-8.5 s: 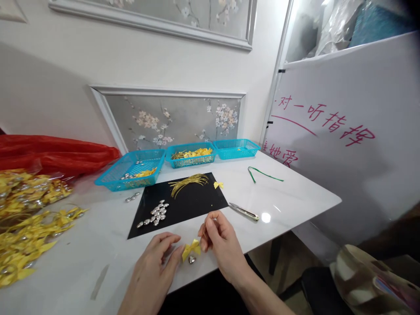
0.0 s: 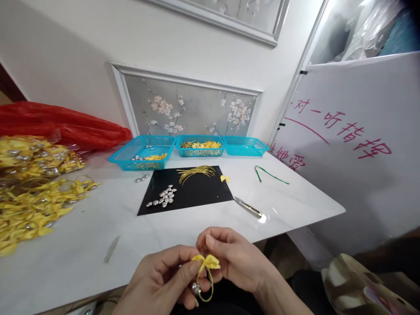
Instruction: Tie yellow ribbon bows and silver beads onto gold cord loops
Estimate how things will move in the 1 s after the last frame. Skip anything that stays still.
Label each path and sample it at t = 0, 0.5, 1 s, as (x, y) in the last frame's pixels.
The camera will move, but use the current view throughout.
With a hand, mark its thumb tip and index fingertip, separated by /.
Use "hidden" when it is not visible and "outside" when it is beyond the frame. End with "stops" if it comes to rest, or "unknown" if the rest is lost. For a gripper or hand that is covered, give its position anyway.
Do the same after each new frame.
right hand: (205, 234)/(202, 247) (205, 219)/(212, 229) (194, 254)/(202, 257)

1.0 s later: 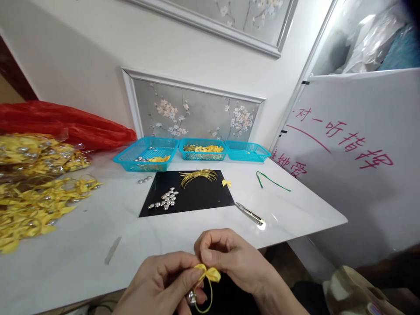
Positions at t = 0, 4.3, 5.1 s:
yellow ribbon bow with silver bead and gold loop: (206, 275) (189, 280) (207, 242)
left hand: (212, 266)/(211, 288) (188, 271)/(191, 234) (207, 241)/(196, 224)
right hand: (200, 255)/(205, 259) (196, 260)/(188, 271) (213, 237)/(210, 248)

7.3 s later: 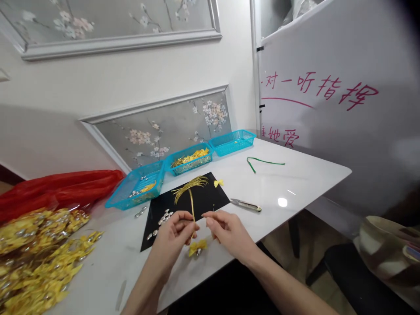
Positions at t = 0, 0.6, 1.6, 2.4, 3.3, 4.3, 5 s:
gold cord strand: (192, 210) (197, 265) (182, 281) (184, 284) (183, 286) (188, 292) (188, 277)
left hand: (196, 218)/(195, 218) (198, 266)/(205, 261) (186, 287)/(190, 293) (193, 292)/(187, 300) (193, 294)/(187, 301) unknown
right hand: (206, 220)/(199, 219) (198, 229)/(193, 230) (192, 260)/(165, 264) (187, 266)/(166, 271) (188, 265)/(170, 271) (186, 264)/(178, 284) (193, 266)/(184, 269)

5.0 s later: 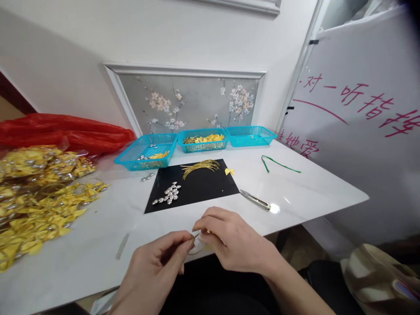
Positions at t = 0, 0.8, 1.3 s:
left hand: (195, 240)/(196, 241) (198, 239)/(199, 248) (209, 231)/(207, 245)
right hand: (203, 236)/(194, 236) (205, 232)/(196, 245) (215, 216)/(208, 222)

